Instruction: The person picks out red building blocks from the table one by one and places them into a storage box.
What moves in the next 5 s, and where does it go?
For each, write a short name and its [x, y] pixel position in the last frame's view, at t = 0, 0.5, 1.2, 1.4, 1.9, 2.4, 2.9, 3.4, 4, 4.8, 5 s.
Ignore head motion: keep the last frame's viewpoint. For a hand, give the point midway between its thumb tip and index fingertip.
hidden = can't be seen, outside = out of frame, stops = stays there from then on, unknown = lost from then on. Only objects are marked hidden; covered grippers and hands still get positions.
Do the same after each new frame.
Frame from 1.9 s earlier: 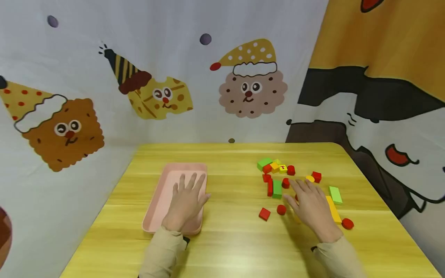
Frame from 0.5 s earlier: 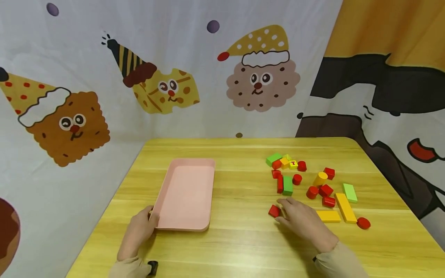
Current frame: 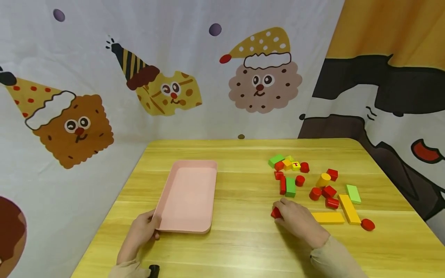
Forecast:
red square block: [276, 212] [275, 208] [259, 202] [252, 201] [226, 203] [209, 208] [203, 217] stops
right hand: [277, 215] [276, 209] [259, 203] [252, 202] [226, 205] [209, 211] [201, 220] [202, 222] [202, 224] [201, 224] [201, 219]

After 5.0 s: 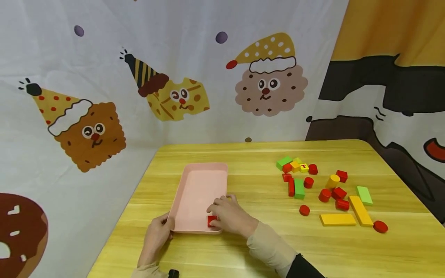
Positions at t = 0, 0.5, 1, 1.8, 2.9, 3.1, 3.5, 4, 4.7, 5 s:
short red cylinder block: [305, 210] [305, 210] [305, 210] [305, 210] [303, 211] [303, 211] [303, 211] [298, 207] [284, 200] [278, 200]
right hand: [210, 220] [233, 206] [265, 201] [299, 206] [302, 214] [303, 214] [303, 213] [298, 209] [285, 202] [278, 201]

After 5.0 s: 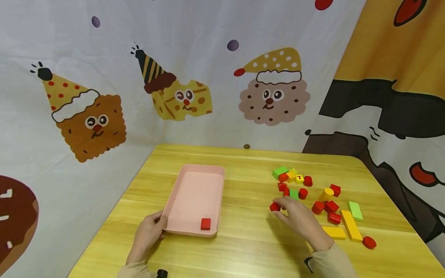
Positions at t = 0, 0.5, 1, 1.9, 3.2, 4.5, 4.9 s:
short red cylinder block: [275, 207] [265, 204] [247, 206] [220, 207] [211, 210] stops
right hand: [275, 208] [265, 205] [246, 208] [219, 211] [211, 214] [211, 212] [216, 204]

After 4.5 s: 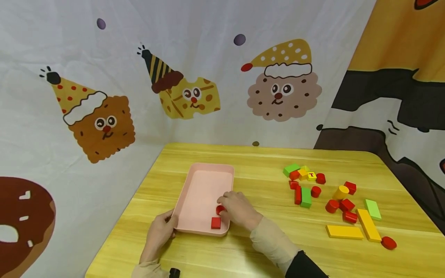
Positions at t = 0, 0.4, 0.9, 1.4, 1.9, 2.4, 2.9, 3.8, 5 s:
right hand: [220, 211] [225, 203] [238, 196] [255, 194] [278, 191] [295, 192] [299, 197] [297, 196] [289, 193]

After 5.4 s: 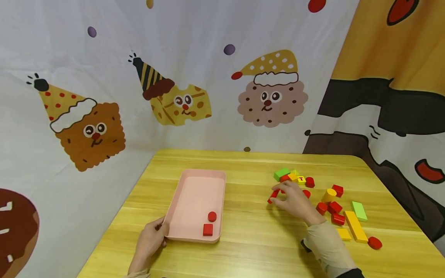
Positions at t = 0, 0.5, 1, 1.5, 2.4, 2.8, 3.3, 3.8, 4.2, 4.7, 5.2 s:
red rectangular block: [273, 196] [263, 197] [253, 197] [239, 199] [223, 201] [218, 201] [216, 202] [214, 202] stops
right hand: [273, 196] [263, 197] [252, 197] [238, 199] [222, 202] [216, 202] stops

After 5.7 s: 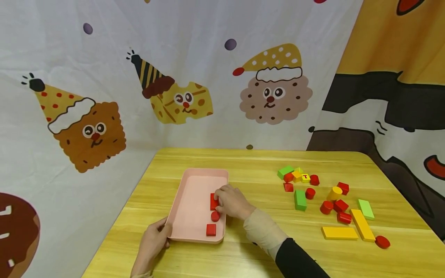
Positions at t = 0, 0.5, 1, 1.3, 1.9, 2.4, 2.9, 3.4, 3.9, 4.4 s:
right hand: [217, 205] [219, 200] [234, 195] [245, 195] [281, 191] [308, 188] [312, 193] [310, 195] stops

